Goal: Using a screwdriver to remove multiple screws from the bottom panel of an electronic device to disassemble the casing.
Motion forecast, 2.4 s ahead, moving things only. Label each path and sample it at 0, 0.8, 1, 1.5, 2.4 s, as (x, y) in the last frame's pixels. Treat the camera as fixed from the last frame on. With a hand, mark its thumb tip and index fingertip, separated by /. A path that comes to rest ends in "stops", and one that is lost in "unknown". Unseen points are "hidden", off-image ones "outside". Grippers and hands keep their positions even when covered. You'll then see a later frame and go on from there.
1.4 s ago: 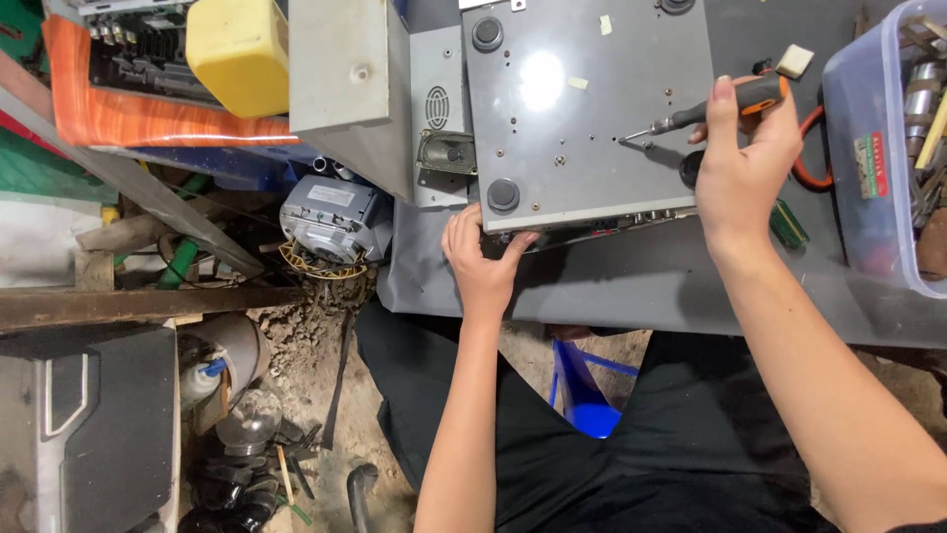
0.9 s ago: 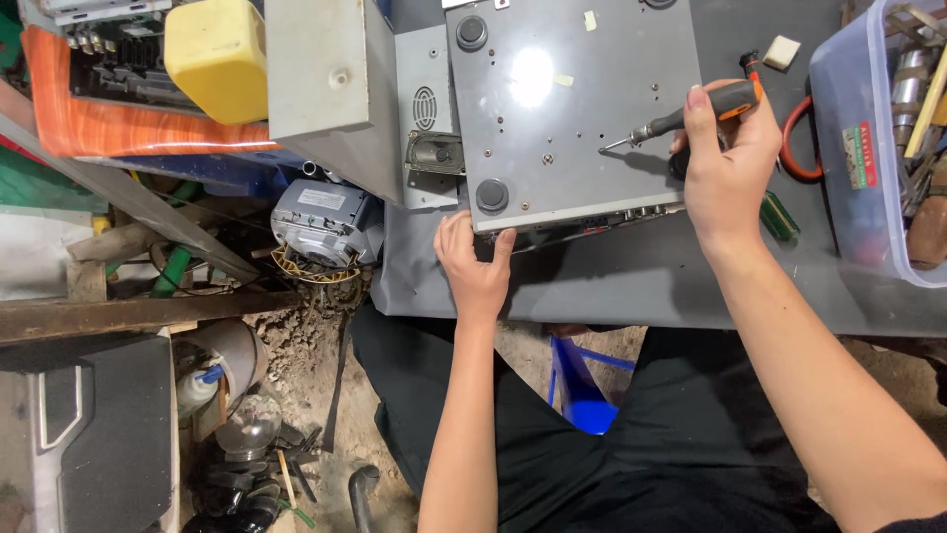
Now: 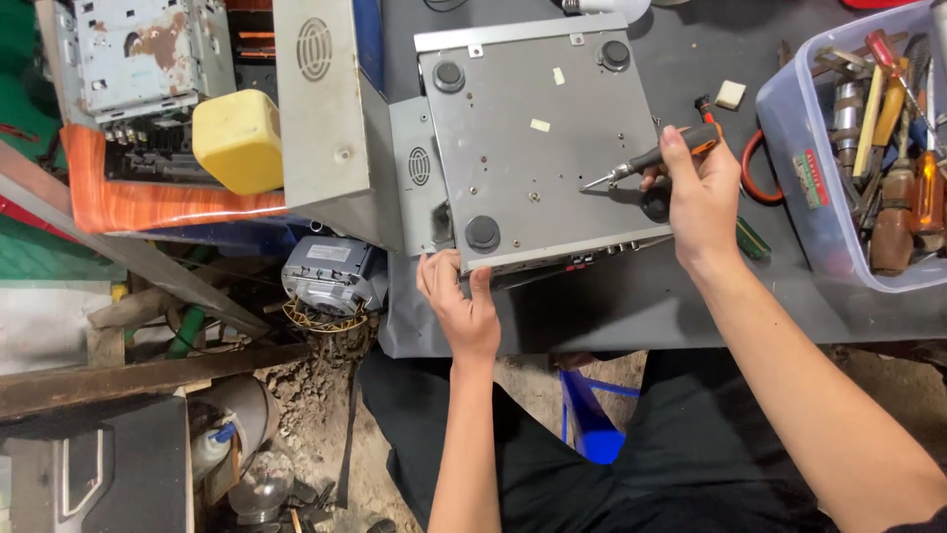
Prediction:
grey metal electronic device chassis: (545, 148) (513, 136) (529, 132) (558, 118) (553, 117)
black and orange screwdriver: (654, 157) (601, 193) (604, 199) (664, 158) (623, 89)
left hand: (478, 264)/(472, 285) (510, 246)/(449, 262) (550, 245)/(477, 248) (592, 243)/(507, 228) (578, 234)/(505, 229)
right hand: (668, 132)/(661, 146) (639, 178)/(615, 189) (633, 187)/(603, 193) (654, 126)/(663, 127) (564, 82)/(598, 70)

